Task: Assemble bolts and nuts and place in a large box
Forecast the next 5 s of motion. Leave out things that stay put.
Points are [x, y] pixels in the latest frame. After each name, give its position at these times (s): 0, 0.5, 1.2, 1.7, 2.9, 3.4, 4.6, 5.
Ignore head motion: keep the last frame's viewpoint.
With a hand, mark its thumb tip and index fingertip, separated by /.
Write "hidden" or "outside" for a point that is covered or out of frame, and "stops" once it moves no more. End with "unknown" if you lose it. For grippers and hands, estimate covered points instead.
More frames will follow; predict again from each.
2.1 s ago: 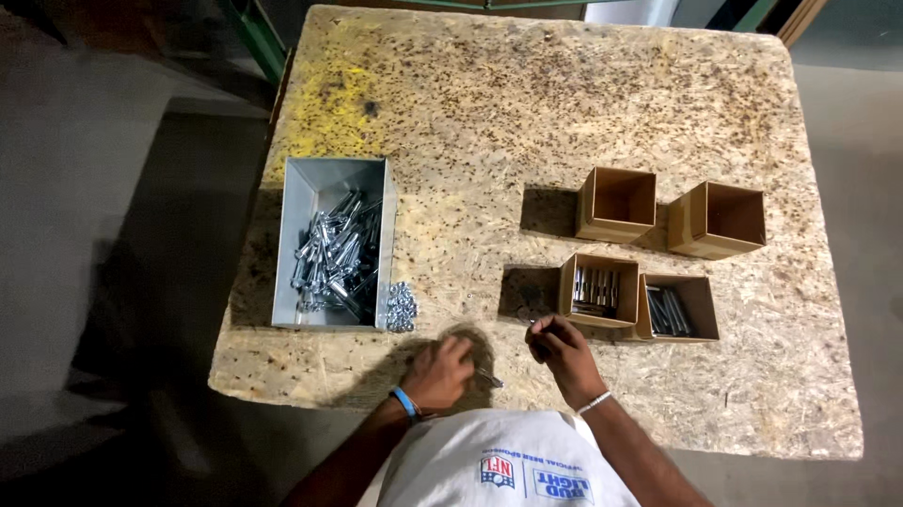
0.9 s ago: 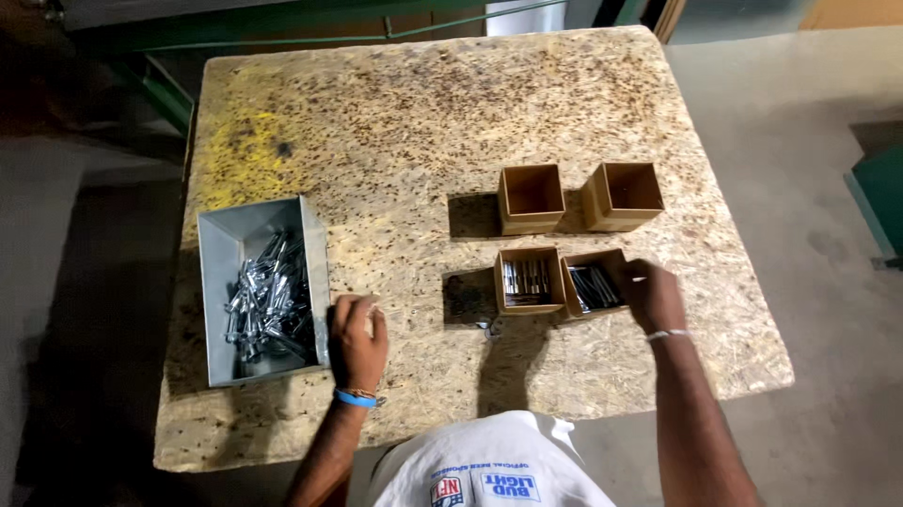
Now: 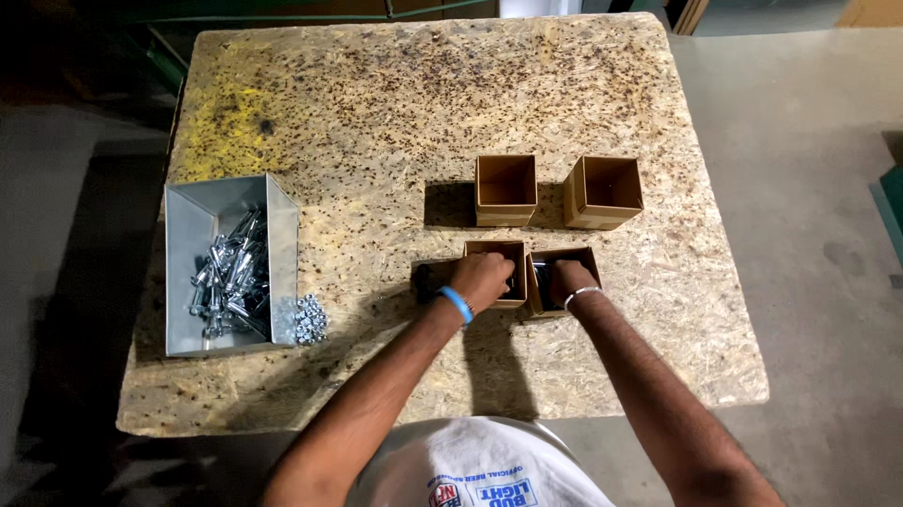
silver threaded bolt: hidden hidden [524, 322] [479, 346] [504, 351] [503, 351] [483, 346] [432, 341]
silver metal sleeve: hidden hidden [467, 288] [444, 345] [511, 362] [510, 362] [491, 353] [438, 346]
flat silver washer: hidden hidden hidden hidden hidden hidden [457, 322] [410, 330]
left hand: [505, 289]/[504, 279] [507, 276]/[502, 279] [473, 305]/[469, 290] [462, 356]/[460, 338] [458, 327]/[454, 322] [465, 322]/[461, 317] [456, 322]/[462, 317] [403, 344]/[415, 324]
right hand: [555, 281]/[557, 283] [575, 291]/[571, 290] [535, 328]/[525, 340] [498, 346]/[480, 338] [508, 357]/[510, 359] [505, 353]/[504, 356] [485, 347]/[485, 349] [433, 340]/[439, 345]

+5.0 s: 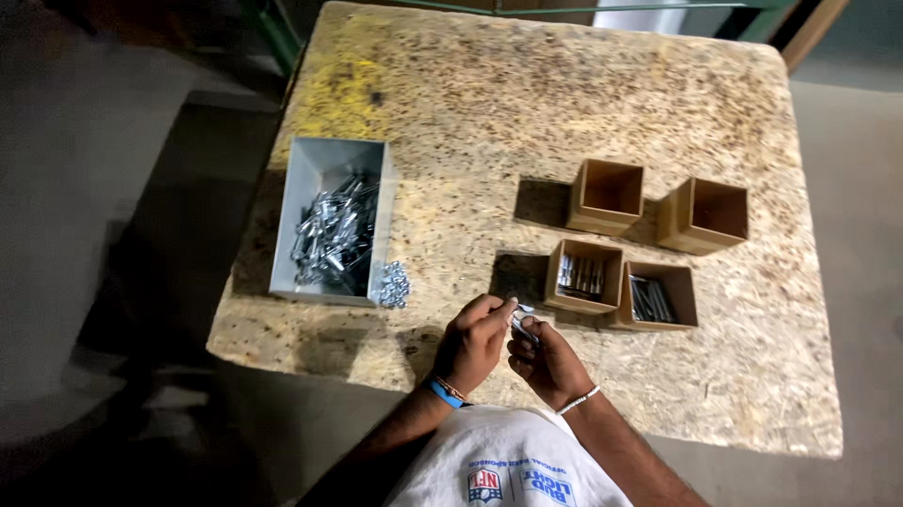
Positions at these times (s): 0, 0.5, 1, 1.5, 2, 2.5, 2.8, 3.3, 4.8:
silver threaded bolt: [521, 325] [507, 320] [518, 315] [501, 314] [504, 315] [506, 314] [504, 312] [505, 306] [444, 298]
silver metal sleeve: [526, 331] hidden hidden hidden hidden hidden hidden [509, 307] [448, 298]
flat silver washer: [512, 308] [506, 317] [516, 313] [497, 311] [497, 314] [498, 314] [497, 312] [494, 306] hidden
small silver hex nut: hidden hidden hidden [469, 314] [487, 312] [488, 313] [487, 310] [487, 305] hidden
left hand: [503, 320]/[517, 304] [441, 317]/[436, 304] [395, 315]/[393, 314] [472, 316]/[476, 304] [485, 315]/[489, 304] [486, 318]/[490, 303] [491, 312]/[481, 308] [490, 317]/[492, 290] [428, 306]/[428, 303]
right hand: [523, 324]/[526, 330] [509, 319]/[512, 326] [521, 315]/[518, 318] [510, 316]/[507, 315] [505, 316]/[512, 322] [506, 313]/[515, 322] [509, 312]/[513, 317] [512, 307]/[518, 314] [480, 317]/[477, 295]

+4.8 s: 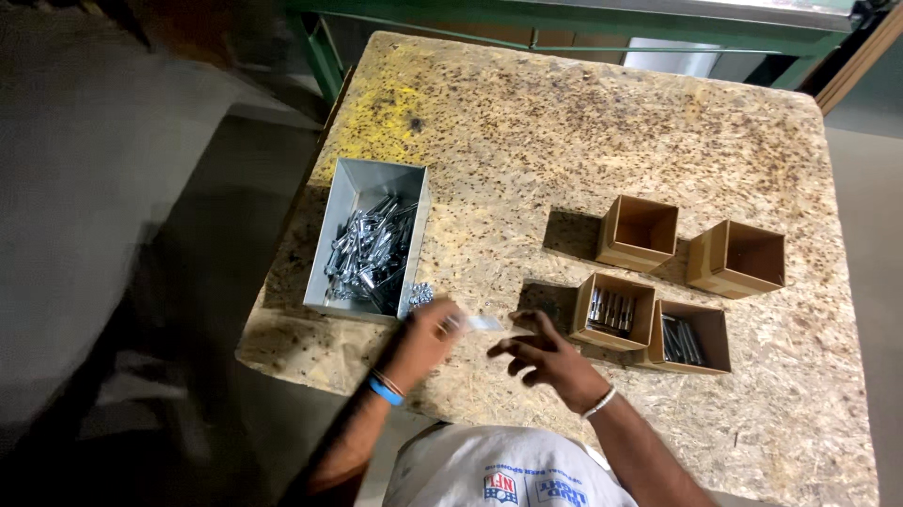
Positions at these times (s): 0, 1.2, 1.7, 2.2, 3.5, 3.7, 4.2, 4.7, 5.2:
silver threaded bolt: hidden hidden hidden [722, 378] [672, 372] [634, 365] [581, 369] [626, 372] [604, 368]
silver metal sleeve: hidden hidden hidden hidden [619, 321] [589, 343] [573, 365] [633, 384] [611, 379]
flat silver washer: hidden [564, 350] [564, 350] [564, 350] [564, 350] [560, 351] [552, 351] [546, 351] [555, 342]
left hand: [461, 329]/[461, 326] [517, 295]/[517, 300] [594, 313]/[597, 316] [593, 317]/[594, 310] [619, 331]/[617, 324] [603, 353]/[604, 341] [589, 370]/[585, 363] [555, 356]/[538, 350] [558, 345]/[559, 341]
right hand: [513, 344]/[509, 322] [665, 334]/[665, 335] [694, 341]/[697, 352] [731, 385]/[703, 369] [671, 382]/[667, 367] [632, 371]/[633, 366] [588, 351]/[563, 345] [630, 371]/[623, 364] [607, 368]/[606, 366]

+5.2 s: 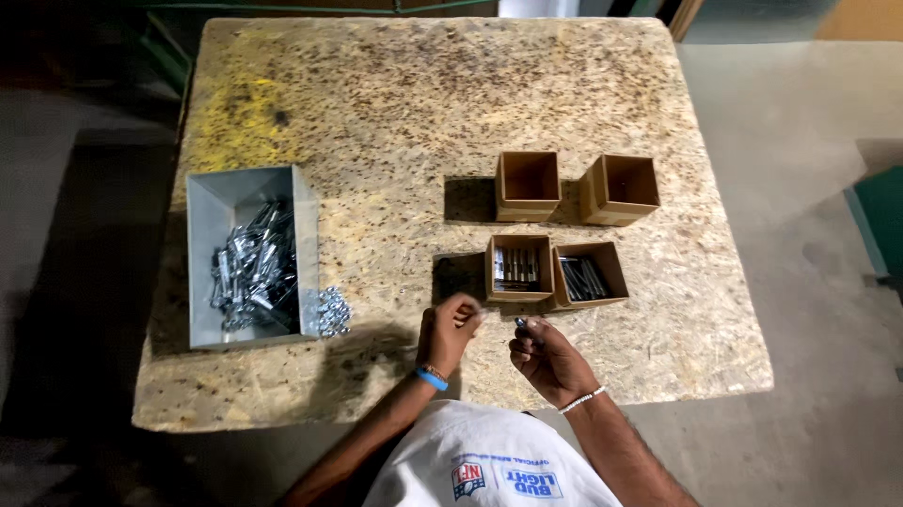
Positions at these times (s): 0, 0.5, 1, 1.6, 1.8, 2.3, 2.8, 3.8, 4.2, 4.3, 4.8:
silver threaded bolt: [523, 327] [471, 319] [473, 320] [479, 310] [480, 312] [489, 311] [487, 313] [484, 309] [470, 310] [465, 313] [412, 322]
silver metal sleeve: [532, 335] hidden hidden hidden hidden [498, 311] [496, 313] [493, 310] [476, 309] [470, 312] [414, 322]
flat silver washer: [478, 313] [467, 316] [475, 318] [477, 309] [476, 310] [474, 309] [473, 313] [467, 308] [453, 311] [448, 316] [392, 325]
small silver hex nut: hidden hidden hidden [452, 298] [467, 309] [467, 309] [465, 315] [459, 307] [447, 312] [441, 317] hidden
left hand: [479, 315]/[479, 312] [460, 345]/[461, 331] [341, 291]/[342, 292] [459, 309]/[454, 288] [471, 309]/[465, 293] [469, 310]/[467, 297] [463, 319]/[468, 307] [452, 309]/[460, 306] [446, 305]/[439, 320] [438, 313]/[434, 327] [411, 328]/[408, 323]
right hand: [527, 326]/[525, 325] [477, 318]/[475, 323] [479, 318]/[482, 320] [491, 309]/[487, 309] [487, 311]/[481, 308] [481, 311]/[477, 306] [479, 311]/[474, 310] [477, 307]/[472, 305] [464, 311]/[462, 307] [457, 309]/[454, 312] [423, 310]/[423, 303]

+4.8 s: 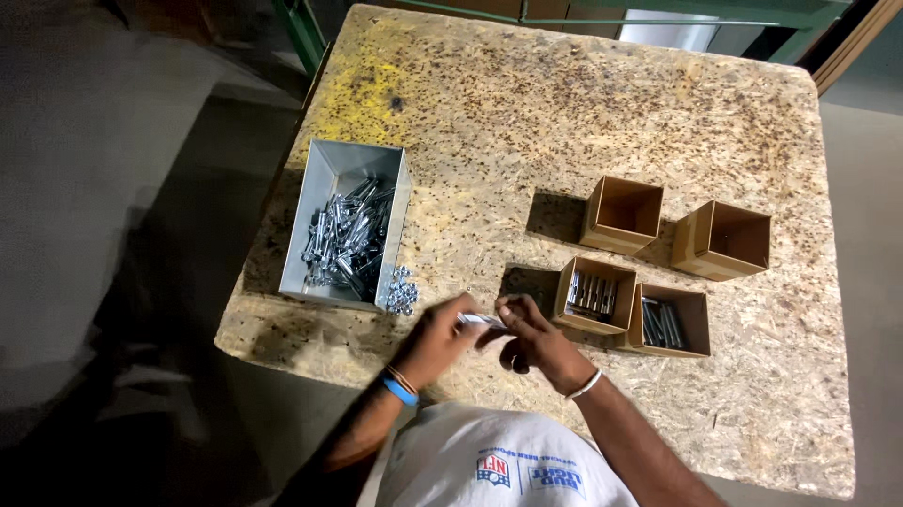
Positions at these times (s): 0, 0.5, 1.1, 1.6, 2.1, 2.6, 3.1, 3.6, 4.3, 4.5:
silver threaded bolt: hidden hidden hidden hidden [694, 316] [686, 342] [582, 321] [560, 344] [580, 354] [577, 353]
silver metal sleeve: hidden hidden hidden hidden hidden [621, 281] [528, 307] [539, 338] [585, 365] [583, 362]
left hand: [482, 326]/[480, 321] [360, 232]/[350, 229] [523, 284]/[520, 286] [593, 301]/[587, 294] [604, 301]/[603, 298] [619, 269]/[618, 268] [552, 314]/[549, 297] [551, 347]/[558, 332] [513, 303]/[507, 294] [508, 303]/[508, 292]
right hand: [497, 313]/[496, 305] [699, 304]/[707, 294] [658, 317]/[669, 314] [668, 307]/[666, 321] [690, 324]/[699, 338] [696, 349]/[686, 332] [601, 326]/[596, 318] [568, 334]/[550, 328] [586, 352]/[585, 363] [584, 351]/[584, 361]

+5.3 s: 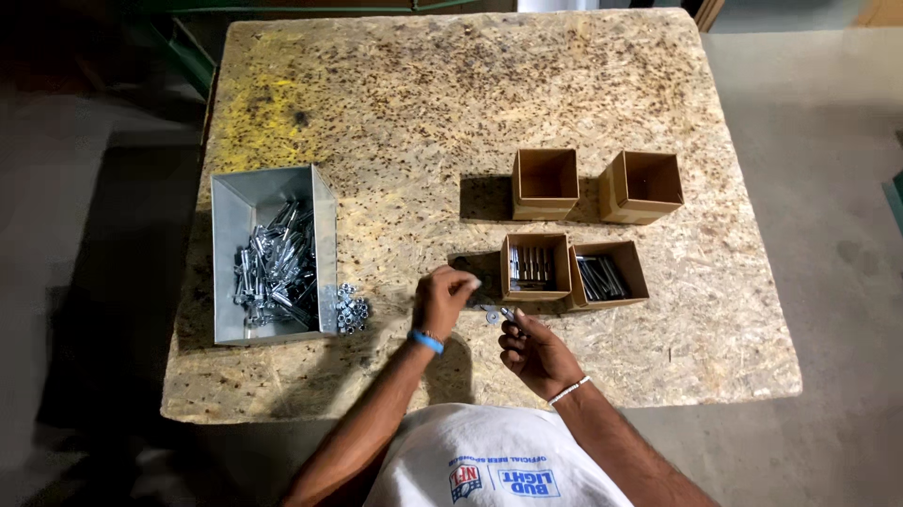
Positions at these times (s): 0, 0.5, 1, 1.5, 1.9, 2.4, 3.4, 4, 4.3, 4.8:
silver threaded bolt: [509, 317] [472, 299] [482, 300] [486, 300] [491, 303] [494, 308] [470, 308] [361, 302] hidden hidden
silver metal sleeve: [516, 325] [510, 321] [502, 317] [495, 312] [498, 310] [503, 309] [477, 308] [363, 300] hidden hidden
flat silver washer: [474, 284] [472, 296] [480, 298] [485, 297] [484, 302] [480, 305] [451, 309] hidden hidden hidden
small silver hex nut: hidden hidden hidden hidden [475, 302] [472, 302] [447, 310] hidden hidden hidden
left hand: [472, 281]/[474, 285] [451, 316]/[453, 300] [359, 280]/[360, 282] [430, 285]/[438, 273] [471, 303]/[472, 288] [477, 317]/[465, 281] [440, 312]/[439, 315] [350, 312]/[344, 315] [301, 262]/[260, 247] [303, 225]/[273, 208]
right hand: [515, 313]/[521, 324] [483, 294]/[481, 308] [490, 297]/[491, 313] [500, 296]/[501, 305] [497, 301]/[500, 305] [494, 301]/[495, 303] [467, 303]/[472, 305] [406, 316]/[415, 306] [451, 316]/[453, 308] [537, 292]/[538, 289]

